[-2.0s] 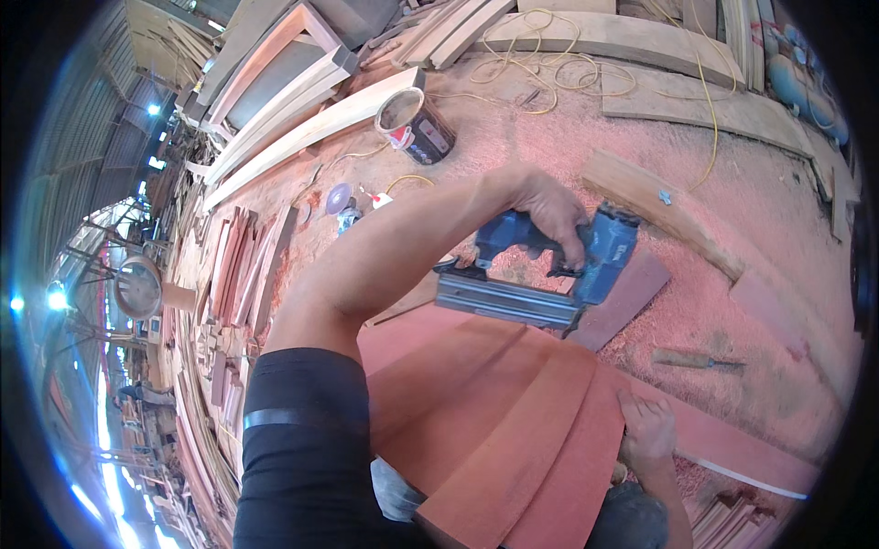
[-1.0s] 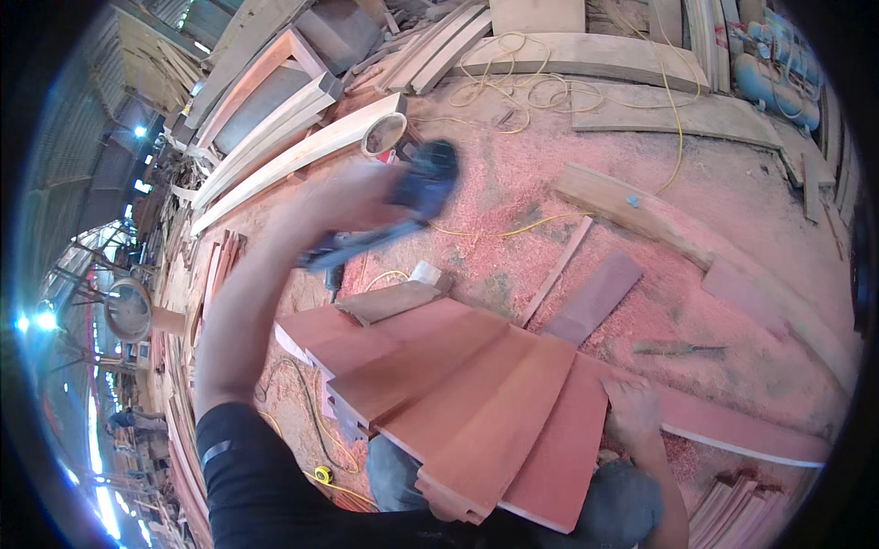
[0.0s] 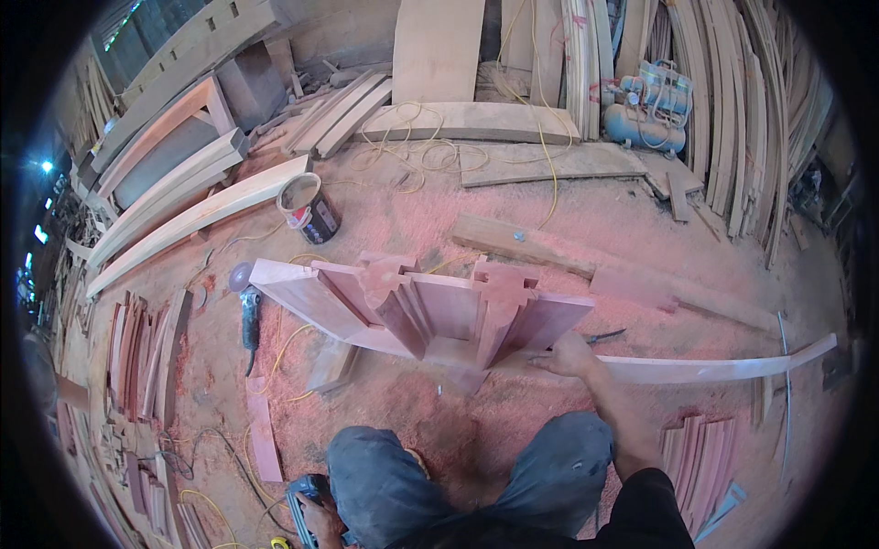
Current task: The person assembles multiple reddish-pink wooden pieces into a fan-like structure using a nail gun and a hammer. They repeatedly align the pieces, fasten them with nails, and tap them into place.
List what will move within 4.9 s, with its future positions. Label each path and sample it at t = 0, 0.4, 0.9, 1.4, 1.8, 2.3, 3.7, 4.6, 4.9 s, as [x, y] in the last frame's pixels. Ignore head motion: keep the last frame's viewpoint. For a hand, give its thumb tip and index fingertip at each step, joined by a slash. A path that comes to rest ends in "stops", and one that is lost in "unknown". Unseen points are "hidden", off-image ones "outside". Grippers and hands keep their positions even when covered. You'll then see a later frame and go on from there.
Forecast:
fan-like wooden panel assembly on a long rail: [446, 313] [443, 312] [455, 323] [431, 282] [471, 285] [463, 275] [480, 329] [498, 327] [498, 325]
left hand: [323, 503]/[297, 495] [320, 350]/[300, 304] [528, 298]/[521, 278] [566, 295]/[548, 259] [298, 407]/[289, 403] [348, 500]/[311, 493] [475, 262]/[478, 233] [485, 277]/[478, 265] [492, 267]/[478, 263]
right hand: [529, 363]/[536, 343] [525, 361]/[534, 343] [568, 361]/[567, 345] [596, 332]/[597, 302] [613, 280]/[613, 263] [631, 236]/[621, 221] [581, 429]/[592, 417] unknown

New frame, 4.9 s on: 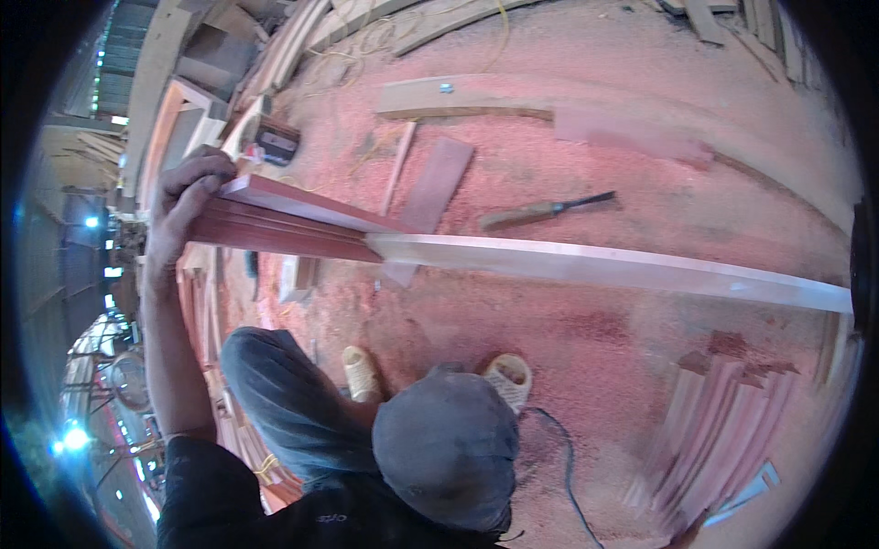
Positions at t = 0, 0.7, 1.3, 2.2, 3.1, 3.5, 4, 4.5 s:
fan-like wooden panel assembly on a long rail: [282, 226] [277, 229] [257, 228] [230, 232] [211, 227] [229, 218] [244, 216] [231, 216]
metal triangle square: [747, 490] [747, 490] [758, 390] [676, 138] [586, 195] [586, 188] [593, 185] [605, 141]
left hand: [210, 185]/[227, 176] [219, 174]/[238, 169] [234, 178]/[244, 171] [255, 160]/[267, 161] [244, 173]/[258, 170] [278, 193]/[274, 183] [289, 191]/[290, 184] [282, 192]/[283, 143]

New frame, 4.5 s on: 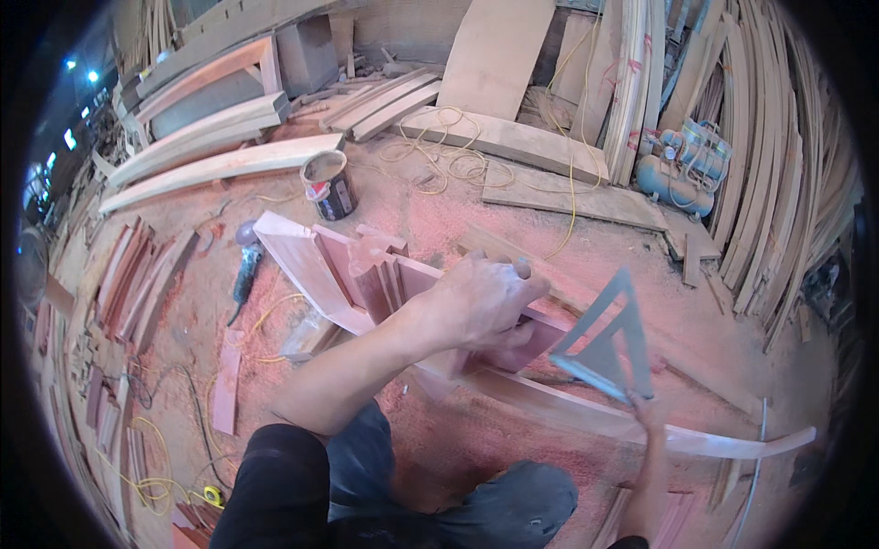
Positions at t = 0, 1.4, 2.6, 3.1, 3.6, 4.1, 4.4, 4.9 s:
blue nail gun: hidden [298, 489] [217, 138] [449, 297] [459, 310] [460, 312] [457, 308] [439, 305]
fan-like wooden panel assembly on a long rail: [412, 292] [440, 307] [381, 371] [389, 389] [398, 384] [391, 387] [388, 393] [377, 403]
metal triangle square: [608, 343] [586, 347] stops
left hand: [519, 323]/[531, 288] [312, 464]/[292, 434] [194, 196]/[207, 170] [488, 309]/[471, 302] [493, 317]/[475, 312] [493, 319]/[477, 316] [490, 315]/[475, 311] [472, 319]/[451, 305]
right hand: [623, 392]/[629, 396] [563, 336]/[576, 291] [462, 457]/[483, 440] [456, 473]/[478, 466] [462, 470]/[467, 457] [465, 471]/[471, 461] [454, 477]/[479, 467] [456, 471]/[478, 458]

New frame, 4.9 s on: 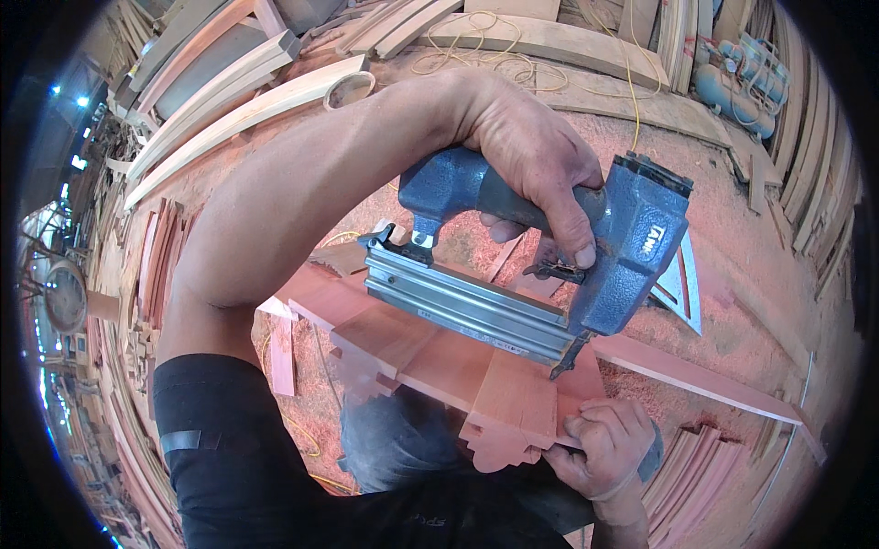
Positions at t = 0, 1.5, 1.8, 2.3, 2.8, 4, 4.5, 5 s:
blue nail gun: [536, 254] [138, 271] [269, 349] [333, 389] [330, 395] stops
fan-like wooden panel assembly on a long rail: [453, 368] [455, 299] [474, 263] [495, 242] [516, 232] [505, 209] [478, 251] [515, 262]
flat pink wooden board: [282, 354] [282, 354] [282, 354] [282, 354] [282, 354] [277, 288] [726, 146] [833, 235]
left hand: [584, 276]/[546, 248] [162, 299]/[155, 274] [277, 367]/[261, 341] [364, 396]/[345, 371] [304, 357]/[286, 348] [325, 371]/[307, 343] [672, 279]/[717, 212] [623, 182]/[588, 183]
right hand: [545, 439]/[571, 428] [591, 376]/[604, 331] [609, 324]/[619, 272] [641, 319]/[667, 251] [685, 195]/[683, 180] [662, 161]/[648, 144] [708, 174]/[655, 130] [782, 249]/[790, 230]

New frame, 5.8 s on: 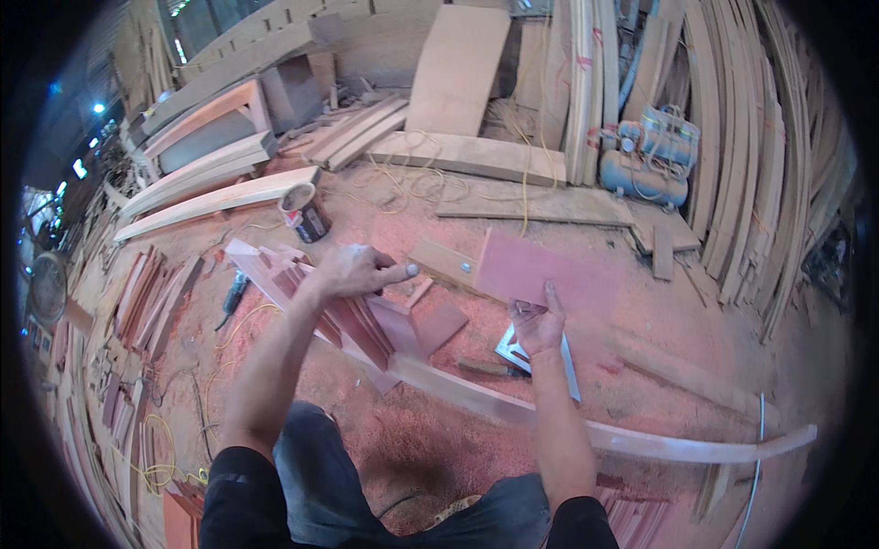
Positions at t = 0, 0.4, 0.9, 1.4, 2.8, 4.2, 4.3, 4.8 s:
fan-like wooden panel assembly on a long rail: [336, 316] [338, 319] [331, 310] [334, 312] [370, 322] [365, 331] [361, 326] [331, 309]
flat pink wooden board: [547, 277] [461, 279] [433, 275] [478, 331] [627, 359] [609, 365] stops
grooved reddish wooden post: hidden hidden hidden hidden hidden [609, 547] [608, 541] [661, 510]
left hand: [409, 271]/[390, 274] [405, 276]/[394, 269] [413, 276]/[406, 270] [418, 300]/[409, 282] [391, 288]/[377, 275] [380, 265]/[379, 255] [387, 268]/[383, 261] [415, 280]/[403, 270]
right hand: [545, 286]/[534, 275] [453, 285]/[436, 275] [465, 291]/[467, 259] [497, 338]/[501, 330] [638, 352]/[635, 359] outside outside [658, 512]/[669, 493]

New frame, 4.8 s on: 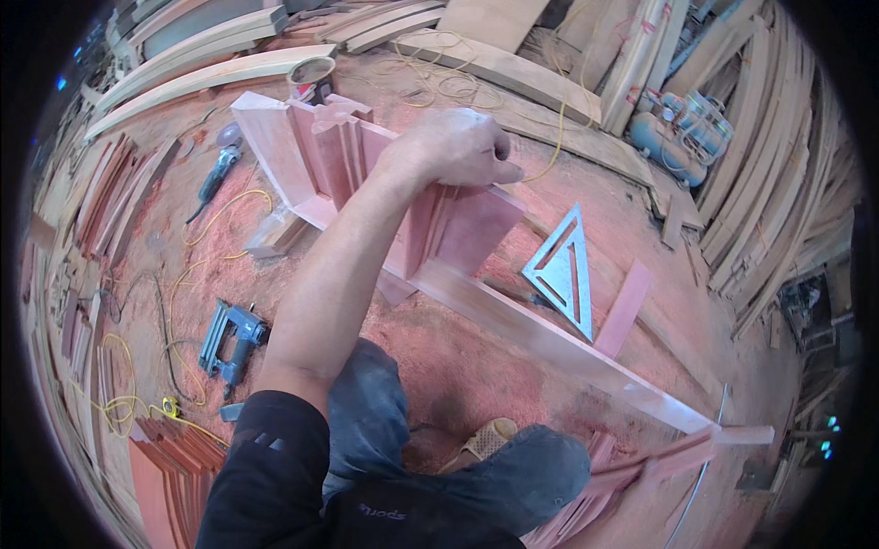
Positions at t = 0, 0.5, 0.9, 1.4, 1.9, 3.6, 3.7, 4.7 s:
fan-like wooden panel assembly on a long rail: [382, 192] [379, 186] [378, 184] [384, 179] [385, 175] [429, 229] [429, 233] [387, 189]
grooved reddish wooden post: [652, 464] [624, 248] [575, 206] [567, 247] [569, 262] [487, 256] [484, 260] [474, 280]
left hand: [514, 175]/[487, 160] [516, 171]/[495, 160] [529, 168]/[501, 161] [535, 165]/[501, 162] [531, 169]/[506, 163] [614, 223]/[552, 209] [616, 224]/[555, 209] [590, 235]/[551, 219]
right hand: [655, 466]/[657, 450] [627, 261]/[641, 238] [547, 221]/[584, 201] [553, 254]/[580, 232] [540, 280]/[577, 248] [451, 312]/[476, 309] [450, 313]/[476, 310] [460, 311]/[484, 294]

